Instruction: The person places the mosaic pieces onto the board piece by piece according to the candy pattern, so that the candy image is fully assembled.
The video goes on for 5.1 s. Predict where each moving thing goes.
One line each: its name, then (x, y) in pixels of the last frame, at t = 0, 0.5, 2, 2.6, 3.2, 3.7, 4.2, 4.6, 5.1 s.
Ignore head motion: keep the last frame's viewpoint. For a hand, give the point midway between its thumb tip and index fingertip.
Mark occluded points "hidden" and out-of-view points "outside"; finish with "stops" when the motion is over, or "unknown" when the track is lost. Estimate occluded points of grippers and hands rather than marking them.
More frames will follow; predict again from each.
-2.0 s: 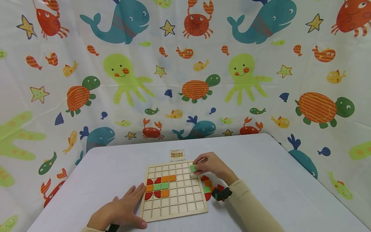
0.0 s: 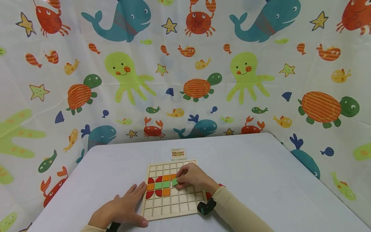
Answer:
right hand: (172, 181) (171, 181) (171, 183) (171, 180) (177, 176) (183, 174) (189, 174) (198, 174) (206, 178)

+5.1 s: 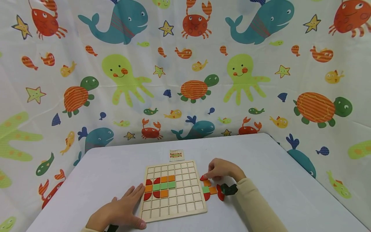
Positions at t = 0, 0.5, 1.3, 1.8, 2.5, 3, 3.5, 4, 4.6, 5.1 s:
orange square mosaic tile: (207, 183) (208, 183) (212, 174) (214, 172) (215, 169) (213, 166) (210, 164) (207, 163) (204, 165) (200, 165)
right hand: (204, 179) (205, 183) (211, 176) (211, 174) (210, 171) (209, 166) (207, 163) (203, 162) (200, 164) (197, 165)

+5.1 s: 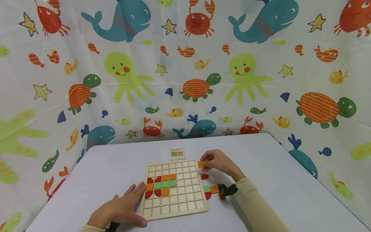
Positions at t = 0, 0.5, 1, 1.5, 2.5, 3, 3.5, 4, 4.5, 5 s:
orange square mosaic tile: (201, 164) (196, 166) (191, 169) (186, 172) (180, 184) (179, 187) (178, 188) (178, 190) (176, 192) (175, 193)
right hand: (198, 164) (194, 165) (187, 167) (183, 171) (177, 184) (175, 187) (175, 188) (174, 189) (172, 192) (172, 192)

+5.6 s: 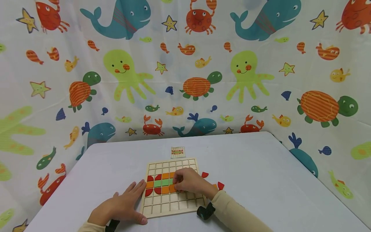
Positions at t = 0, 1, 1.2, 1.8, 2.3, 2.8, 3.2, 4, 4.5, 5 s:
right hand: (170, 188) (171, 188) (171, 188) (171, 185) (180, 172) (191, 164) (197, 169) (199, 174) (201, 177) (202, 177)

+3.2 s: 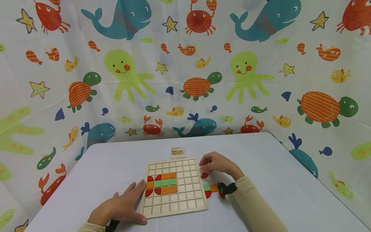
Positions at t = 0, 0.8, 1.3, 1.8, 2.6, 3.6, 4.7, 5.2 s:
red quarter-circle mosaic tile: (205, 175) (205, 175) (204, 176) (204, 177) (204, 174) (201, 171) (183, 175) (182, 175)
right hand: (197, 169) (199, 175) (201, 178) (202, 178) (200, 176) (197, 169) (181, 176) (180, 174)

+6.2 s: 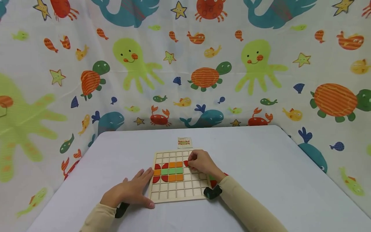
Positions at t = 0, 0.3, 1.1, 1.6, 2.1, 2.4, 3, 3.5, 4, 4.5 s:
right hand: (185, 163) (184, 164) (183, 164) (184, 159) (189, 158) (191, 159) (207, 168) (213, 176) (213, 180) (208, 179)

